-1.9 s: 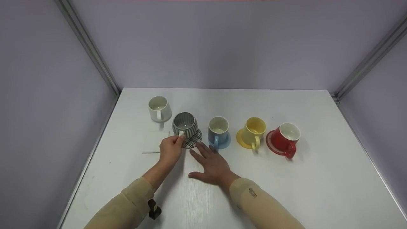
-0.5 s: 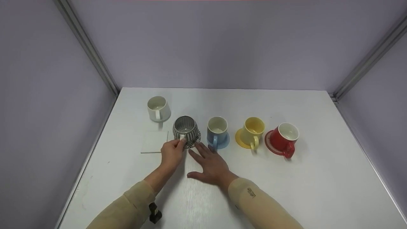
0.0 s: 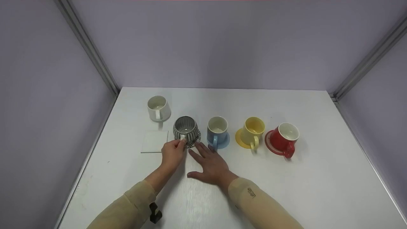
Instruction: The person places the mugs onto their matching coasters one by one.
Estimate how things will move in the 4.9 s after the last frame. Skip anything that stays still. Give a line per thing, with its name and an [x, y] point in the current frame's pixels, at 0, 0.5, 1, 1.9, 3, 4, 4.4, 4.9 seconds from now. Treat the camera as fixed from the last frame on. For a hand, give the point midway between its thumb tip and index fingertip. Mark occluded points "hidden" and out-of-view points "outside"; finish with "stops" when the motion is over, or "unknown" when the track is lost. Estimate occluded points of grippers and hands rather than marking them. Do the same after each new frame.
left hand: [183, 145] [183, 146] [183, 146] [183, 147] [183, 147] [172, 137] [160, 129] [151, 123]

